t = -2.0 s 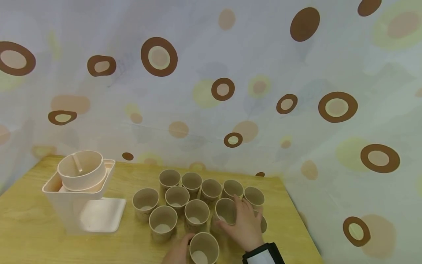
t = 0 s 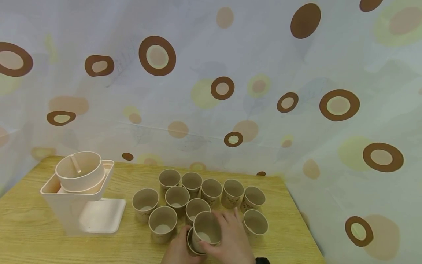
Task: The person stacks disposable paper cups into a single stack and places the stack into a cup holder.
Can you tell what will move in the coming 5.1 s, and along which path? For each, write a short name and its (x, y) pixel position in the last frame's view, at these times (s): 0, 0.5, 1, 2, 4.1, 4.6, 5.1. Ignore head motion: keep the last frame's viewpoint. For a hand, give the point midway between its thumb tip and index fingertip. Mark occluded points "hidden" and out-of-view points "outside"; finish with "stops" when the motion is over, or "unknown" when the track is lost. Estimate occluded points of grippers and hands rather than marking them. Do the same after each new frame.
brown paper cup: (193, 244) (196, 245) (198, 245) (199, 246) (193, 247) (200, 242) (203, 240)
brown paper cup: (207, 230) (204, 233) (202, 235) (202, 237) (193, 242) (200, 238) (203, 236)
brown paper cup: (196, 209) (196, 209) (196, 209) (196, 209) (209, 211) (225, 208) (231, 206)
left hand: (206, 238) (205, 238) (203, 238) (204, 238) (197, 240) (205, 234) (210, 234)
right hand: (211, 222) (207, 226) (206, 229) (207, 232) (215, 207) (231, 202) (236, 199)

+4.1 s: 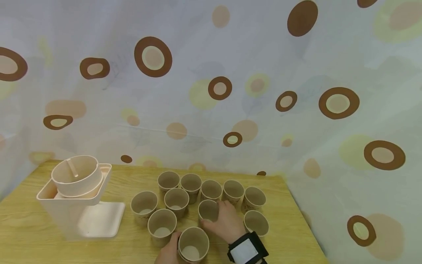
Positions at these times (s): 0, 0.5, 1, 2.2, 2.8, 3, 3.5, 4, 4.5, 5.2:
brown paper cup: (193, 249) (200, 244) (203, 242) (206, 237) stops
brown paper cup: (193, 244) (200, 240) (203, 238) (204, 234) (205, 232) (205, 232) hidden hidden hidden hidden
brown paper cup: (208, 213) (224, 210) (230, 208) (217, 215) (217, 214) (216, 214) (213, 216) (211, 217) stops
left hand: (197, 243) (205, 236) (210, 236) (214, 229) stops
right hand: (215, 208) (230, 203) (236, 201) (223, 205) (223, 204) (222, 205) (219, 207) (218, 209) (216, 211) (216, 214)

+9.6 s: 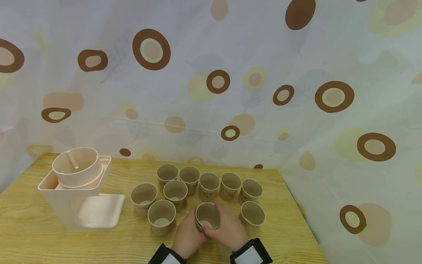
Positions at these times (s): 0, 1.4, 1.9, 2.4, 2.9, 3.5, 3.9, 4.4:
brown paper cup: (251, 216) (250, 216) (250, 215) (248, 215) (250, 211) (252, 208) (252, 205) (251, 203)
right hand: (214, 210) (257, 208) (255, 209) (254, 206) (256, 203) (257, 199) (256, 195) (255, 193)

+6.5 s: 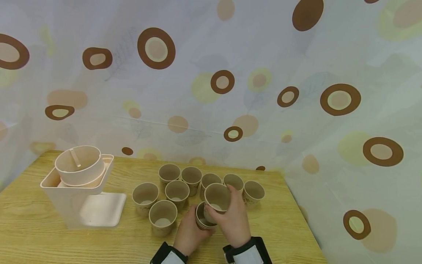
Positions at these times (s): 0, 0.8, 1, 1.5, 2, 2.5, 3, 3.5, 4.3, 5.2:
brown paper cup: (216, 201) (209, 206) (210, 206) (208, 207) (208, 209) (209, 209) (208, 211) (208, 212) stops
right hand: (222, 193) (214, 200) (214, 200) (213, 201) (213, 204) (213, 204) (212, 206) (212, 207) (212, 206) (237, 192)

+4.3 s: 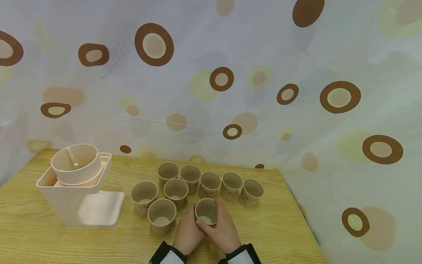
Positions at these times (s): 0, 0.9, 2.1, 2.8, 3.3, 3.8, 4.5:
right hand: (211, 205) (236, 191) (260, 188) (259, 193) (259, 189) (257, 189) (250, 187)

